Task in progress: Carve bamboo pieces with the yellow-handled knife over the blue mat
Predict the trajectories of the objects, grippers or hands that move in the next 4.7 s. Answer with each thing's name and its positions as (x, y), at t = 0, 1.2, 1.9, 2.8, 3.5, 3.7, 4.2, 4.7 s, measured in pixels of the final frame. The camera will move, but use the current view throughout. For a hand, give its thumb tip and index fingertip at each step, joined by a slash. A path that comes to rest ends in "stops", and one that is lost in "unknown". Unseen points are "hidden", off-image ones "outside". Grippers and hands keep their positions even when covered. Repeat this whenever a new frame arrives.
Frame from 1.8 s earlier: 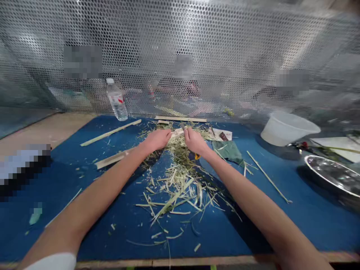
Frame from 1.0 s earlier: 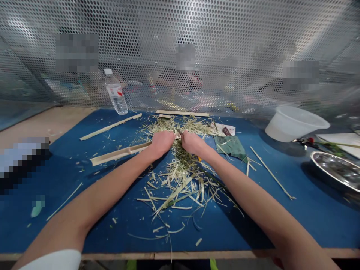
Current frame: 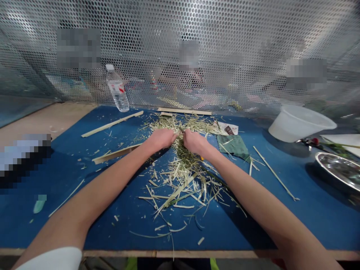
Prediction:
wide split bamboo piece with green tip: (138, 147) (143, 150) (143, 151) (143, 151) (143, 150) (143, 150) (176, 117) (182, 121)
yellow-handled knife: (183, 133) (180, 134) hidden hidden (181, 134) (180, 132) (188, 124) (188, 125)
left hand: (178, 136)/(171, 139) (178, 135)/(172, 138) (178, 135)/(172, 138) (178, 135)/(172, 138) (178, 136)/(172, 139) (178, 136)/(172, 138) (177, 121)/(175, 118) (187, 129)/(181, 128)

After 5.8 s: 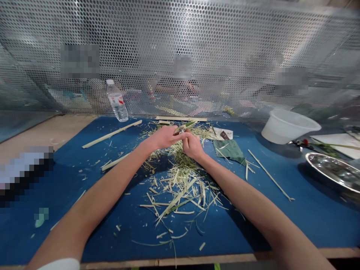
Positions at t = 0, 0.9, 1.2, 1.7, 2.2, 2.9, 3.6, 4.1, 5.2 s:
wide split bamboo piece with green tip: (179, 130) (177, 129) (176, 129) (178, 128) (177, 126) (173, 120) (172, 121) (172, 121) (174, 124)
yellow-handled knife: (184, 131) (182, 127) (181, 127) (185, 126) (186, 124) (185, 119) (183, 120) (182, 120) (182, 122)
left hand: (186, 134)/(178, 138) (185, 132)/(179, 137) (185, 131)/(177, 138) (188, 135)/(181, 139) (193, 133)/(180, 140) (187, 128)/(179, 130) (187, 129)/(178, 132) (187, 129)/(180, 131) (186, 129)/(180, 135)
right hand: (183, 136)/(181, 140) (182, 133)/(184, 134) (182, 132)/(183, 134) (186, 130)/(185, 130) (186, 127)/(185, 126) (186, 124)/(182, 127) (184, 126)/(180, 129) (184, 126)/(180, 130) (182, 126)/(184, 129)

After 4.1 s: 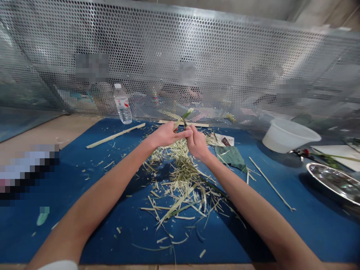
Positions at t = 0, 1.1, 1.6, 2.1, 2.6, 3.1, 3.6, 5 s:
yellow-handled knife: (186, 125) (185, 127) (183, 130) (185, 130) (186, 135) (186, 132) (187, 130) (185, 127)
left hand: (190, 134)/(183, 135) (189, 134)/(183, 139) (189, 136)/(181, 140) (189, 136)/(182, 142) (191, 134)/(180, 140) (189, 136)/(180, 140) (190, 135)/(183, 141) (177, 133)/(176, 132)
right hand: (187, 130)/(183, 134) (185, 131)/(186, 134) (183, 132)/(179, 137) (185, 133)/(187, 135) (186, 127)/(183, 143) (184, 134)/(184, 137) (186, 134)/(188, 134) (185, 132)/(184, 136)

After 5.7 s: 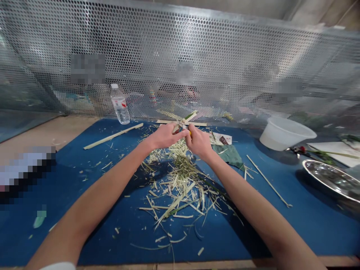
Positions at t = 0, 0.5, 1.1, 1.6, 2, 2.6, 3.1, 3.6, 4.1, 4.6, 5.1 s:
left hand: (187, 133)/(179, 137) (186, 132)/(182, 138) (188, 126)/(185, 137) (189, 128)/(184, 137) (184, 134)/(183, 137) (187, 130)/(180, 136) (187, 130)/(179, 135) (187, 130)/(180, 136) stops
right hand: (184, 131)/(186, 134) (183, 131)/(187, 132) (186, 128)/(183, 135) (190, 128)/(183, 136) (185, 128)/(183, 136) (185, 129)/(183, 136) (184, 130)/(181, 135) (184, 130)/(180, 140) (185, 128)/(184, 140) (184, 131)/(182, 136) (183, 130)/(178, 135)

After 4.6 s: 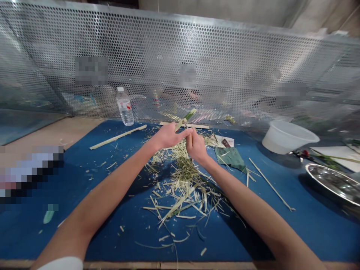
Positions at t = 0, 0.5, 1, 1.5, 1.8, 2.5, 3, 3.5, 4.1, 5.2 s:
yellow-handled knife: (188, 127) (186, 128) (187, 127) (187, 127) (186, 127) (187, 129) (188, 129) (190, 132) (191, 130) (197, 122)
right hand: (187, 133)/(186, 137) (186, 132)/(181, 137) (187, 131)/(182, 143) (188, 130)/(187, 144) (188, 130)/(187, 144) (187, 125)/(188, 141) (191, 126)/(190, 140) (187, 133)/(191, 138) (188, 129)/(192, 134) (197, 124)/(193, 133)

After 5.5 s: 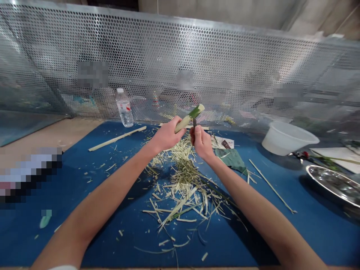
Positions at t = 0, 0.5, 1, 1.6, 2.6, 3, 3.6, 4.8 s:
yellow-handled knife: (195, 126) (193, 128) (191, 129) (195, 128) (196, 125) (186, 129) (190, 131) (191, 132)
left hand: (186, 131)/(184, 128) (188, 132)/(187, 134) (184, 133)/(181, 129) (185, 130)/(180, 129) (181, 137)/(179, 134) (181, 135)/(182, 136) (185, 132)/(183, 131) (191, 137)/(184, 135)
right hand: (197, 128)/(191, 136) (194, 129)/(190, 138) (194, 124)/(190, 141) (197, 124)/(193, 136) (198, 124)/(193, 135) (186, 130)/(189, 140) (189, 135)/(192, 140) (189, 137)/(190, 141)

